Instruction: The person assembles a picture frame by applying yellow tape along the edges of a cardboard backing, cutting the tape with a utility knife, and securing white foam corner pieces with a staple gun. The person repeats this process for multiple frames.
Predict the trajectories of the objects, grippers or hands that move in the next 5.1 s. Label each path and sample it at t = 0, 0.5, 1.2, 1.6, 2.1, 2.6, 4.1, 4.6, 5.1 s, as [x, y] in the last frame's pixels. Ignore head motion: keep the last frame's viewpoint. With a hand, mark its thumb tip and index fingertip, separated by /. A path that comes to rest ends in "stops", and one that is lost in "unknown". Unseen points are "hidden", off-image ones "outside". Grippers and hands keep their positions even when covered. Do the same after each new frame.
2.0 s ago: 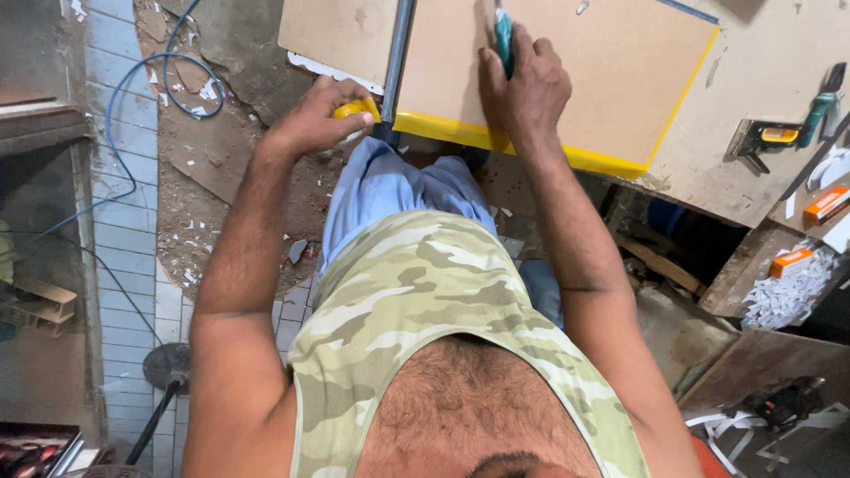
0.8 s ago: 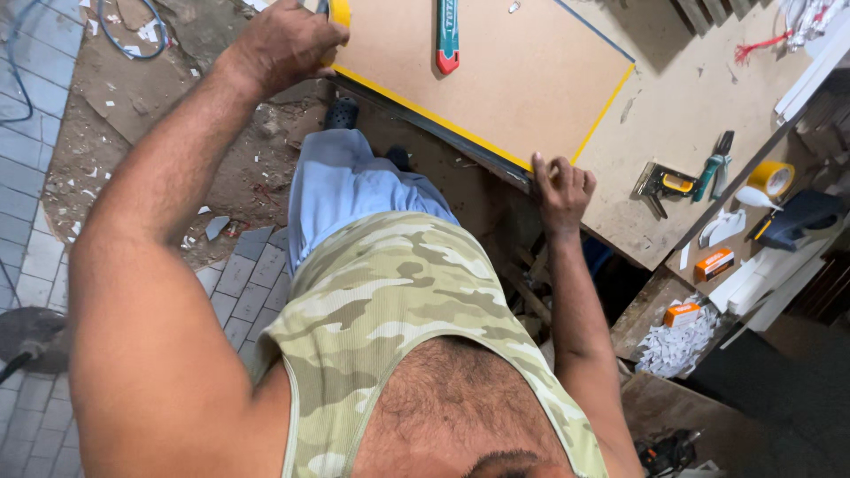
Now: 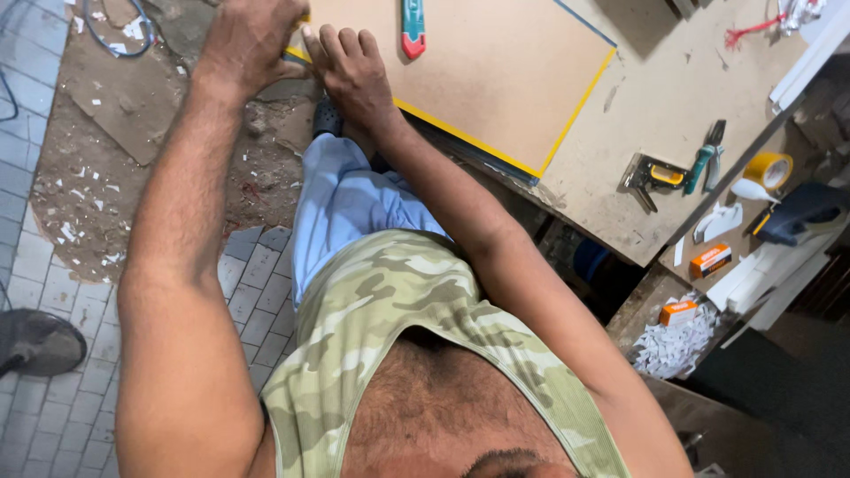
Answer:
yellow tape roll: [300, 13] [298, 23] [279, 35] [269, 71] [243, 122] [275, 115] [278, 127] [280, 116] [260, 100]
picture frame with cardboard backing: [458, 60] [443, 69] [377, 110] stops
left hand: [310, 73]/[297, 12] [302, 72]/[300, 34] [297, 67]/[316, 53] [292, 105]/[270, 57] [260, 123]/[237, 100] [293, 124]/[259, 82] [294, 123]/[283, 105] [297, 114]/[288, 102] [274, 100]/[264, 85]
right hand: [321, 64]/[314, 26] [521, 176]/[531, 158] [482, 202]/[493, 186] [313, 110]/[300, 76] [278, 108]/[279, 92] [306, 84]/[318, 81] outside [307, 81]/outside [394, 156]/[449, 68]

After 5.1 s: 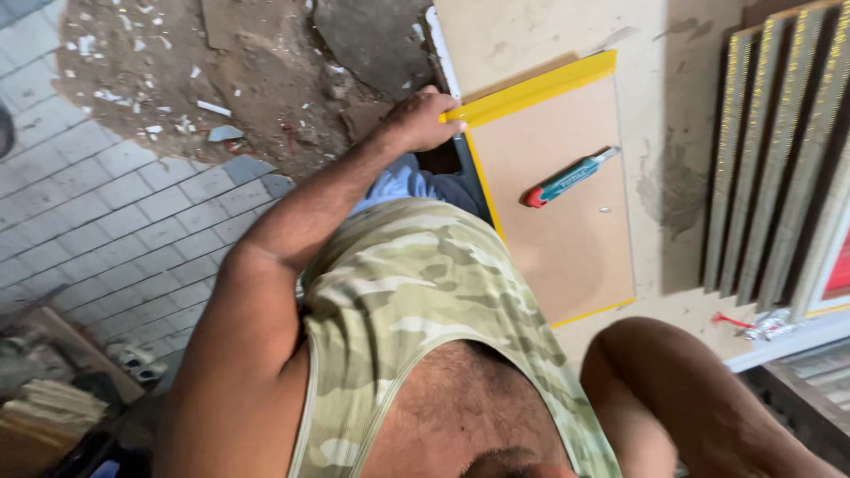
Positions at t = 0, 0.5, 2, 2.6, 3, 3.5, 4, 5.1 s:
yellow tape roll: [445, 118] [448, 118] [436, 139] [400, 125] [433, 150] [419, 149] [429, 153] [513, 120]
teal and red utility knife: [568, 178] [568, 178] [470, 181] [542, 206] stops
left hand: [458, 127]/[454, 110] [463, 129]/[456, 109] [453, 148]/[445, 136] [421, 140]/[407, 117] [457, 174]/[445, 152] [449, 168]/[431, 148] [452, 167]/[436, 148] [522, 134]/[525, 114]
right hand: [755, 328]/outside [718, 315]/[792, 302] [465, 200]/[479, 187] [527, 220]/[549, 212] [465, 177]/[458, 156] [508, 148]/[503, 134] [521, 146]/[518, 126] [559, 202]/[581, 189]

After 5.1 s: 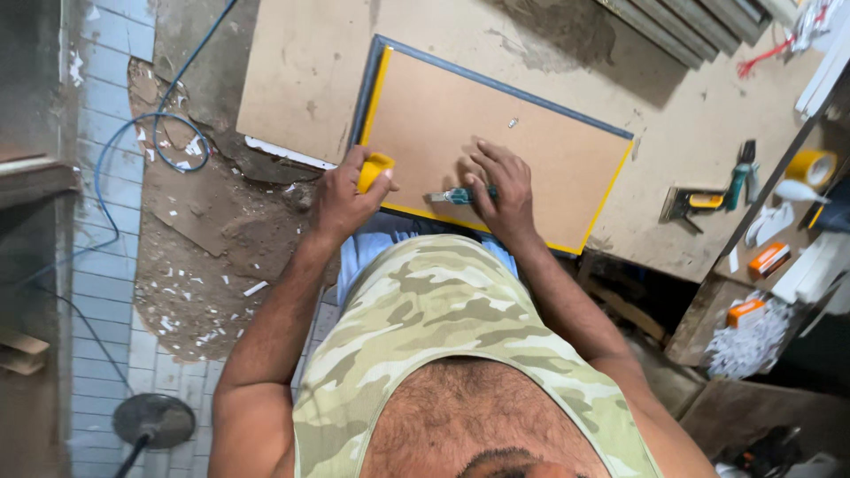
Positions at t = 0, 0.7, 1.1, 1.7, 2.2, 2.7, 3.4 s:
yellow tape roll: [373, 171] [490, 144] [407, 43] [408, 40] [411, 40] [414, 40] outside
left hand: [389, 173]/[377, 157] [503, 160]/[504, 118] [420, 66]/[411, 40] [410, 50]/[402, 34] [407, 49]/[402, 34] [412, 44]/[404, 35] outside
right hand: [468, 178]/[472, 154] [569, 154]/[570, 158] [598, 145]/[597, 150] [601, 126]/[598, 132] [596, 126]/[612, 127] [486, 123]/[547, 101] [533, 132]/[586, 127]

